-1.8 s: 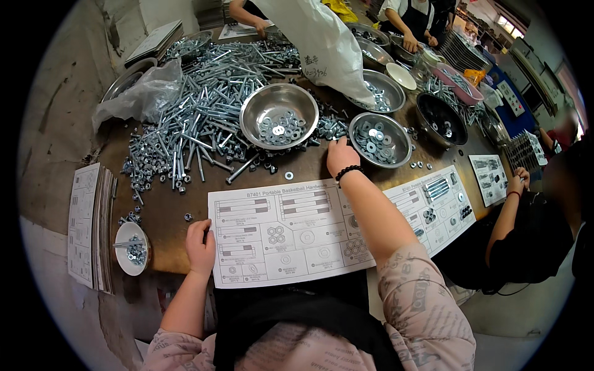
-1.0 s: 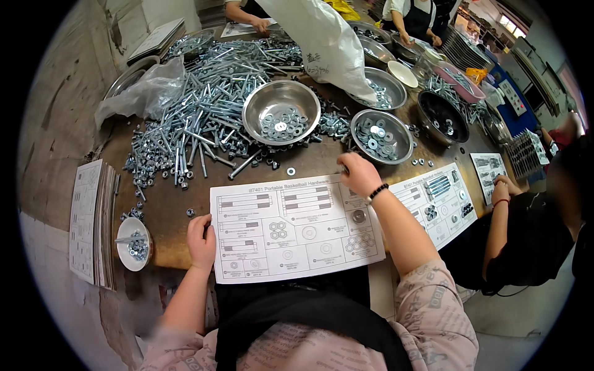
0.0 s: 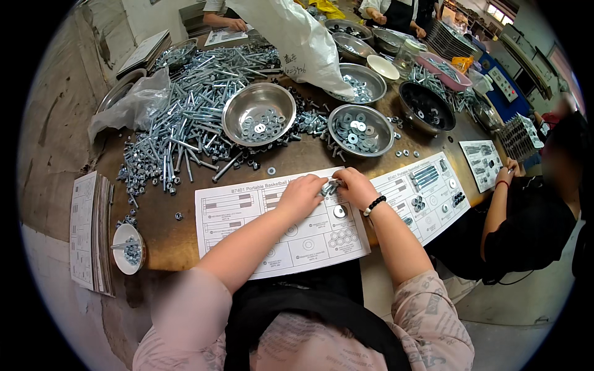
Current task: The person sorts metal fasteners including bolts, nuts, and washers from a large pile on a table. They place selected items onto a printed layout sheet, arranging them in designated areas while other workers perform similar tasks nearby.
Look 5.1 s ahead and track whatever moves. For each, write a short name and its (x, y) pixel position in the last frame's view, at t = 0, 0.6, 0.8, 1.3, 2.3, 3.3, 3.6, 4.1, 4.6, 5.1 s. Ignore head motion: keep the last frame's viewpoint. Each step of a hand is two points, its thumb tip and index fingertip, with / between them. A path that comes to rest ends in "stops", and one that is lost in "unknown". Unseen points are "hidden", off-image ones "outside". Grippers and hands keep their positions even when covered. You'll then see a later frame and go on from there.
black cap nuts: hidden hidden hidden hidden hidden (254, 171) (325, 230) (337, 240) stops
black cap nuts: hidden hidden hidden hidden hidden (323, 195) (353, 237) stops
left hand: (320, 198)/(323, 185) (334, 195)/(326, 192) (336, 196)/(329, 192) (248, 165)/(246, 154) (247, 171)/(244, 162) (260, 178)/(259, 170) (322, 236)/(323, 227) (328, 241)/(339, 235) (267, 182)/(269, 170) (261, 163)/(256, 155)
right hand: (339, 188)/(337, 181) (339, 179)/(337, 177) (340, 179)/(338, 176) (306, 170)/(303, 165) (260, 168)/(259, 165) (327, 201)/(325, 193) (356, 241)/(352, 234) (354, 242)/(349, 234) (330, 196)/(326, 189) (276, 158)/(274, 156)

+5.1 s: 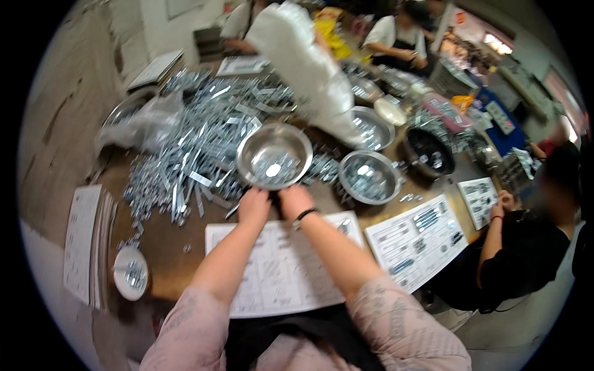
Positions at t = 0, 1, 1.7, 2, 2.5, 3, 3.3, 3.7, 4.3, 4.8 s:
black cap nuts: hidden hidden hidden hidden (272, 212) (340, 261) (344, 272) stops
black cap nuts: hidden hidden hidden hidden (310, 214) (358, 264) (355, 269) stops
left hand: (268, 202)/(264, 194) (264, 207)/(261, 203) (268, 210)/(268, 200) (269, 211)/(268, 200) (276, 217)/(275, 208) (336, 266)/(340, 258) (336, 269)/(346, 266) (328, 262)/(338, 256) (196, 192)/(195, 176) (223, 155)/(227, 141)
right hand: (283, 199)/(281, 196) (275, 204)/(273, 201) (285, 206)/(280, 201) (284, 206)/(282, 202) (309, 220)/(307, 212) (362, 266)/(358, 260) (360, 266)/(356, 264) (357, 259)/(353, 255) (276, 273)/(275, 270) (276, 271)/(276, 270)

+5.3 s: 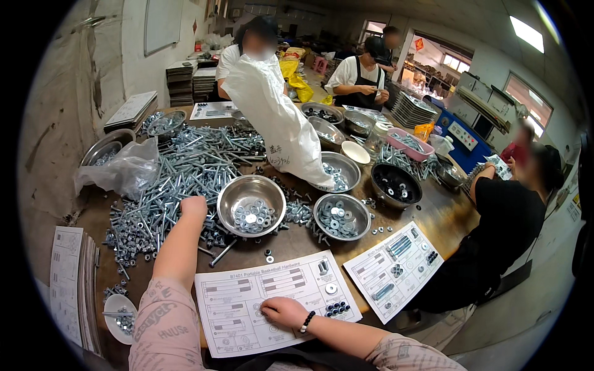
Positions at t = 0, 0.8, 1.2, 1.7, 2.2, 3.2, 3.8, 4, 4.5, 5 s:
bunch of long silver bolts: hidden (205, 261) (258, 275) (261, 280) (272, 292) (277, 290) (279, 289) (278, 289) (278, 287) (289, 278)
long silver bolt: (223, 253) (223, 253) (223, 253) (224, 249) (254, 258) (272, 275) (276, 274) (274, 277) (275, 275) (286, 270)
left hand: (200, 207)/(199, 207) (210, 248)/(212, 249) (267, 283)/(268, 281) (219, 263)/(212, 253) (240, 270)/(238, 267) (262, 298)/(261, 285) (263, 297)/(262, 277) (262, 298)/(261, 278) (266, 297)/(263, 272) (283, 289)/(277, 269)
right hand: (264, 309)/(263, 308) (255, 294)/(252, 289) (248, 269)/(240, 266) (271, 281)/(271, 278) (282, 286)/(277, 283) (295, 283)/(281, 272) (292, 270)/(295, 264) (290, 279)/(292, 273) (296, 280)/(293, 277) (319, 250)/(300, 248)

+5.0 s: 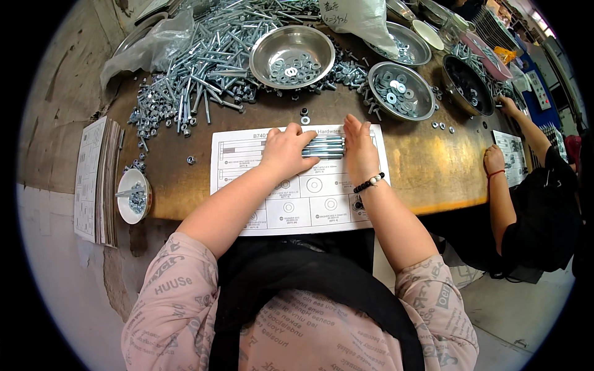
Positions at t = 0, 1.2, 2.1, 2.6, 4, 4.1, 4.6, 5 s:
bunch of long silver bolts: (323, 148) (309, 150) stops
left hand: (314, 161)/(313, 136) (286, 135)/(284, 119) (139, 178)/(128, 171) (135, 191)/(131, 187) (174, 158)/(169, 139) (172, 156)/(167, 138) (193, 141)/(192, 132) (190, 145)/(186, 137)
right hand: (368, 122)/(346, 117) (353, 126)/(343, 119) (300, 185)/(295, 184) (301, 187)/(296, 185) (298, 185)/(294, 185) (298, 185)/(294, 185) (223, 154)/(223, 149) (203, 134)/(198, 129)

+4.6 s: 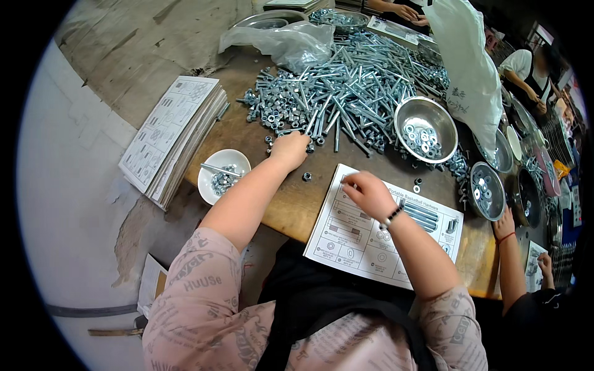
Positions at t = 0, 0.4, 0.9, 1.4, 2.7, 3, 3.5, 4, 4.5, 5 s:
silver hex nuts: hidden hidden (318, 146) (334, 157) (382, 229) stops
medium silver bolts: hidden hidden hidden hidden hidden hidden hidden (297, 163) (361, 224) (346, 227)
left hand: (304, 156)/(305, 146) (300, 159)/(298, 148) (301, 162)/(300, 145) (300, 158)/(297, 146) (374, 236)/(385, 220) (369, 219)/(372, 201) (276, 165)/(288, 157) (288, 166)/(292, 158) (347, 224)/(352, 216) (340, 218)/(342, 210)
right hand: (345, 187)/(344, 182) (319, 155)/(314, 147) (322, 158)/(322, 154) (334, 164)/(333, 156) (384, 240)/(391, 224) (389, 242)/(397, 227) (390, 244)/(393, 232) (387, 242)/(390, 231) (364, 232)/(367, 217) (356, 244)/(361, 238)

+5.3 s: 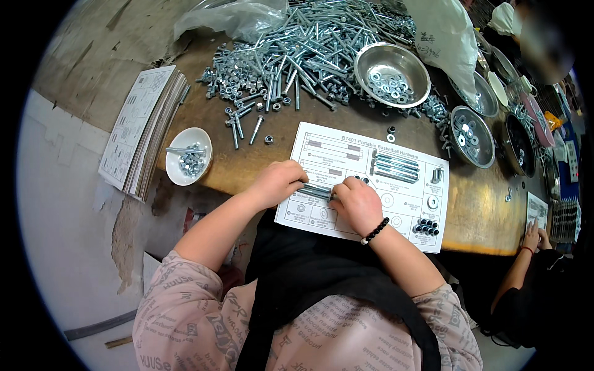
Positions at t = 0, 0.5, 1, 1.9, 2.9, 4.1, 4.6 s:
small silver nut: hidden hidden hidden (238, 173) (299, 209) stops
left hand: (301, 188)/(304, 178) (290, 185)/(292, 170) (203, 167)/(205, 167) (239, 182)/(237, 168) (278, 176)/(276, 163) (276, 175)/(278, 168) (276, 175)/(279, 169)
right hand: (335, 204)/(340, 195) (338, 203)/(339, 190) (353, 202)/(355, 189) (372, 201)/(373, 190) (434, 199)/(436, 193) (393, 90)/(391, 81) (388, 96)/(384, 88)

